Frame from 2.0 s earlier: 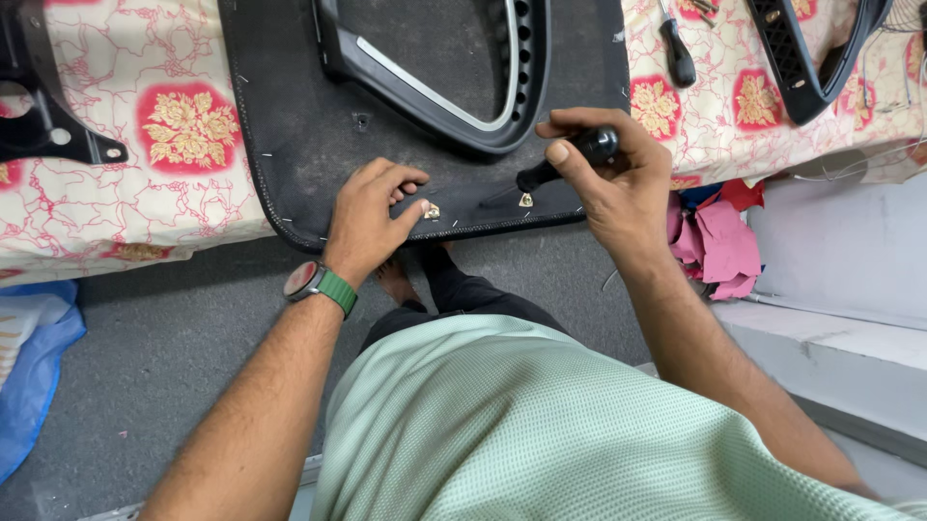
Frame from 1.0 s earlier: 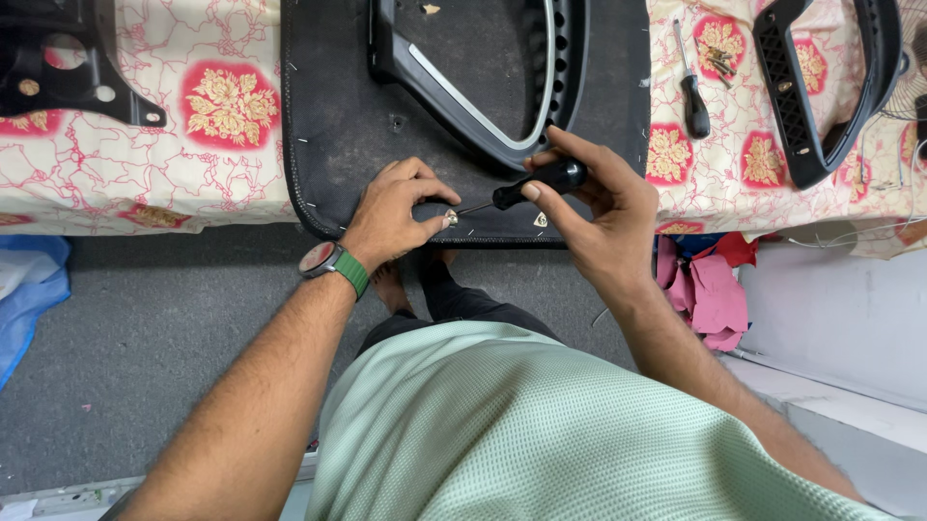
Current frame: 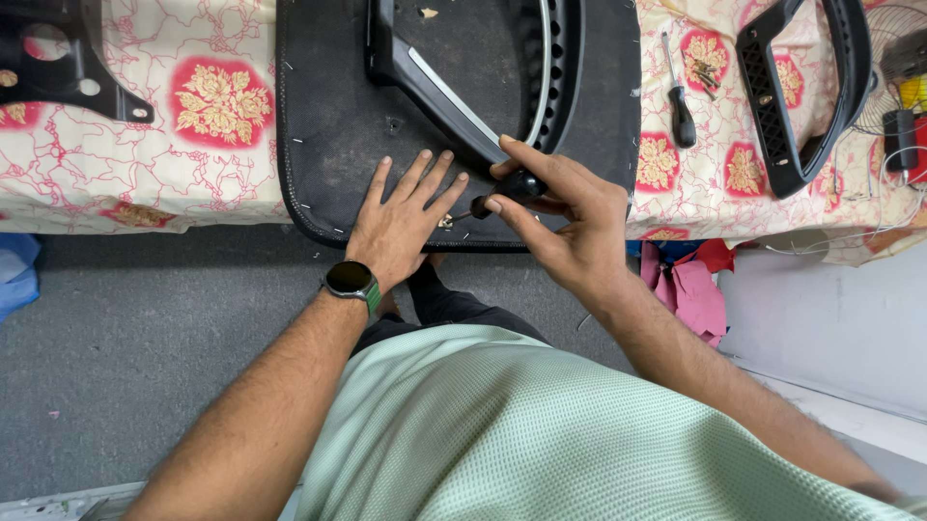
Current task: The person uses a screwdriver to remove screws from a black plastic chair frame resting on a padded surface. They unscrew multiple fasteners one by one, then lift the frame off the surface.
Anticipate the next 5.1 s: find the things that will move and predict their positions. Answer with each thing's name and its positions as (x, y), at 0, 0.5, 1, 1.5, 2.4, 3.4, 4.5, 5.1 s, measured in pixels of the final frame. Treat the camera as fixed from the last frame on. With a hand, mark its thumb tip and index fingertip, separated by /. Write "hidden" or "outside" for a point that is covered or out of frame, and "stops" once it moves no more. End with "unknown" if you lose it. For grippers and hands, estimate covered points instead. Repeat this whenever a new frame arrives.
black-handled screwdriver: (495, 200) (479, 216) (479, 208) (467, 222) (473, 223) (483, 210) (472, 224) (480, 214)
left hand: (426, 251)/(462, 179) (443, 262)/(457, 180) (443, 231)/(443, 220) (438, 239)/(440, 228) (445, 227)/(456, 208) (452, 231)/(455, 208) (450, 239)/(449, 227) (452, 232)/(453, 216)
right hand: (487, 204)/(502, 134) (469, 241)/(475, 167) (491, 215)/(488, 166) (480, 220)/(477, 176) (468, 226)/(461, 176) (468, 213)/(478, 153) (460, 226)/(465, 178) (472, 212)/(483, 161)

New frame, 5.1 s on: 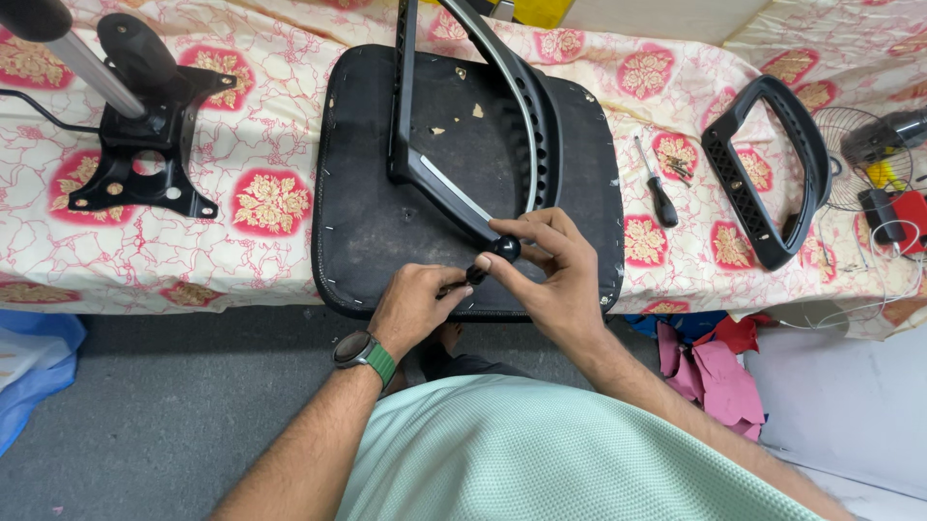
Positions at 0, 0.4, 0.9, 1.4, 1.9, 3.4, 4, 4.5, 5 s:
black-handled screwdriver: (490, 262) (491, 253) (502, 253) (563, 208) (665, 316) (634, 296) (646, 294) (623, 209) (535, 218)
black padded chair seat with attached armrest: (466, 181) (466, 181) (466, 181) (478, 165) (477, 171) (478, 157) stops
left hand: (468, 291)/(468, 279) (464, 304)/(466, 266) (419, 267)/(412, 222) (390, 235)/(316, 203) (370, 222)/(319, 246) (370, 201)/(339, 224) (363, 205)/(329, 238) (435, 229)/(436, 217) (468, 269)/(468, 257)
right hand: (483, 260)/(489, 221) (494, 257)/(497, 214) (507, 251)/(506, 214) (602, 193)/(617, 163) (633, 237)/(639, 253) (614, 243)/(615, 257) (612, 239)/(622, 258) (631, 175)/(637, 160) (543, 204)/(563, 162)

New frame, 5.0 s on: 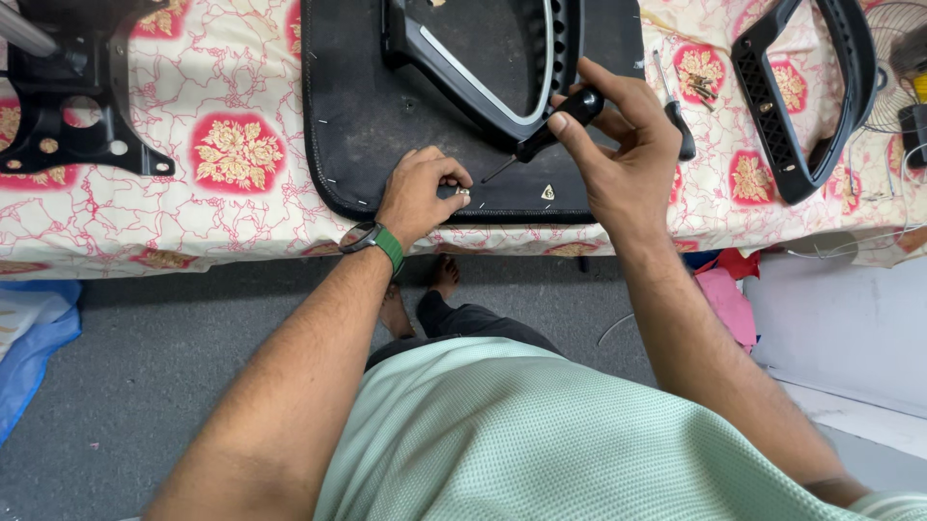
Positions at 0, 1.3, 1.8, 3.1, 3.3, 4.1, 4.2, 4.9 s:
black-handled screwdriver: (545, 136) (518, 134) (502, 138) (471, 135) (468, 131) (465, 148) (453, 154) (500, 145)
right hand: (556, 118)/(582, 61) (519, 141)/(508, 73) (512, 138)/(498, 90) (452, 150)/(458, 102) (453, 147)/(454, 98) (453, 160)/(454, 114) (442, 171)/(440, 124) (512, 130)/(520, 87)

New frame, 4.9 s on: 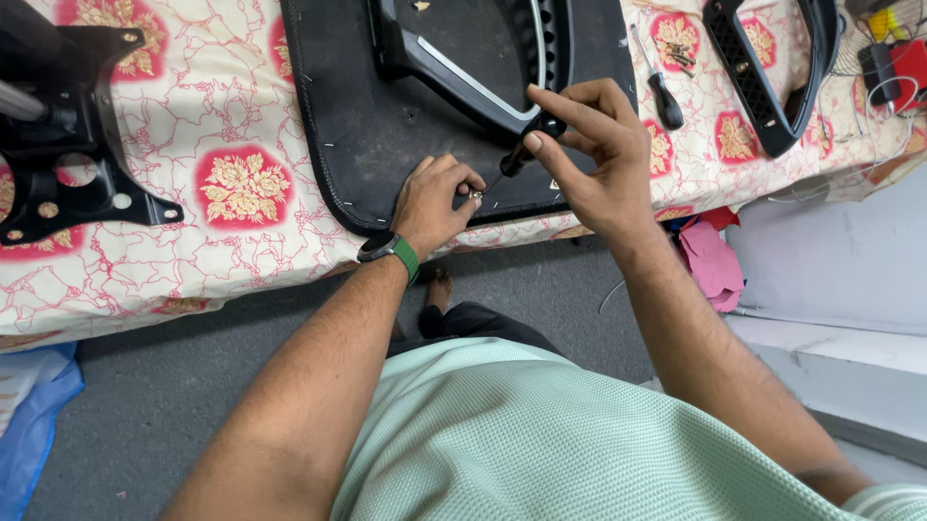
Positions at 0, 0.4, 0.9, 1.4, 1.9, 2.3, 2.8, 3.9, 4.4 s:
right hand: (532, 138)/(537, 94) (548, 123)/(540, 82) (548, 123)/(542, 80) (538, 132)/(545, 91) (541, 134)/(537, 95) (522, 141)/(533, 101) (509, 152)/(520, 111) (532, 140)/(529, 111) (548, 125)/(535, 96)

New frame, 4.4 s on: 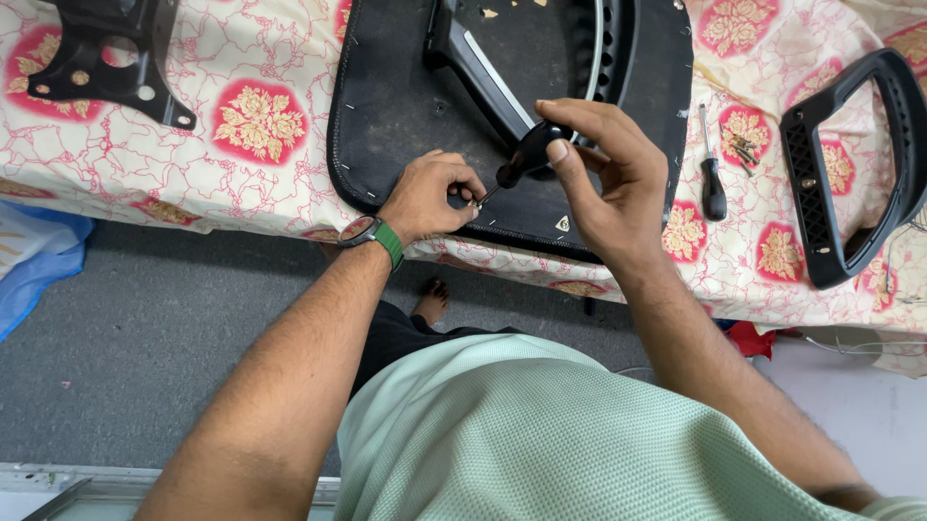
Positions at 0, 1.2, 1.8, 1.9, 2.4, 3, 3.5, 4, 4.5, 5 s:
black-handled screwdriver: (520, 164) (511, 167) (515, 167) (523, 171) (529, 168) (520, 174) (529, 184) (522, 169) (512, 158) (525, 172)
left hand: (473, 211)/(477, 202) (490, 201)/(487, 191) (488, 206)/(487, 190) (491, 208)/(489, 191) (494, 206)/(488, 193) (495, 207)/(488, 193) (495, 207)/(487, 194) (493, 202)/(484, 192) (492, 199)/(481, 184) (493, 202)/(491, 186)
right hand: (549, 146)/(545, 114) (507, 184)/(519, 121) (519, 176)/(519, 110) (511, 181)/(518, 123) (520, 175)/(548, 95) (502, 182)/(516, 117) (509, 178)/(526, 115) (517, 168)/(535, 108) (503, 179)/(535, 128) (519, 172)/(528, 114)

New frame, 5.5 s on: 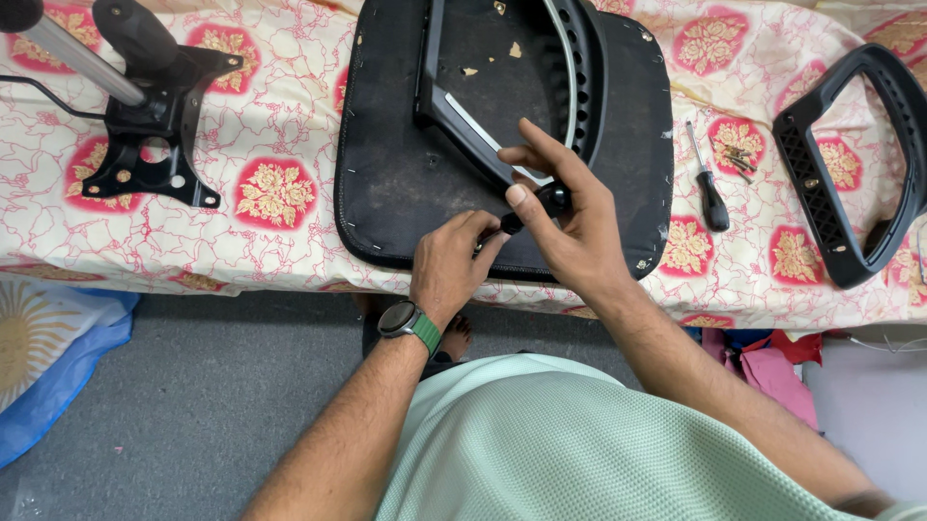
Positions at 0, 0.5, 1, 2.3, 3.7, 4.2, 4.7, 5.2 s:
black-handled screwdriver: (527, 213) (510, 199) (516, 199) (509, 217) (513, 220) (513, 222) (510, 215) (508, 216)
left hand: (504, 237)/(495, 229) (495, 234)/(492, 223) (500, 237)/(491, 229) (490, 247)/(485, 238) (489, 250)/(487, 238) (484, 255)/(483, 237) (487, 255)/(482, 242) (491, 257)/(485, 246)
right hand: (514, 195)/(529, 129) (527, 194)/(541, 143) (515, 203)/(534, 136) (488, 232)/(494, 180) (502, 212)/(507, 178) (522, 206)/(504, 177) (509, 214)/(504, 168) (501, 212)/(500, 179)

